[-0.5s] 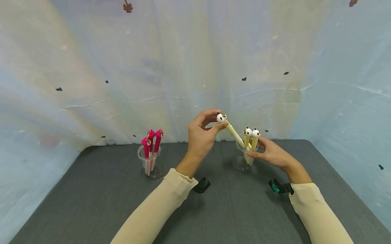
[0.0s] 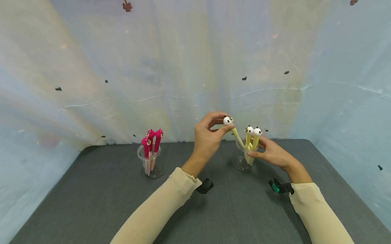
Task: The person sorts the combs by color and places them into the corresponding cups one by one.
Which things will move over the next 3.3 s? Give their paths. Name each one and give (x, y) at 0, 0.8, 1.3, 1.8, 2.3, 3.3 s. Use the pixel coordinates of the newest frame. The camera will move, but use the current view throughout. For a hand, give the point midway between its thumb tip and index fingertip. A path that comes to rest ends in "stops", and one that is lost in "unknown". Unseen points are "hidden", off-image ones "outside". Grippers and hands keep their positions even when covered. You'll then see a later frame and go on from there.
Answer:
yellow comb with white panda head: (239, 139) (242, 144) (243, 146) (242, 146) (243, 146) (238, 142)
left hand: (230, 121) (239, 129) (239, 131) (239, 132) (240, 133) (221, 140)

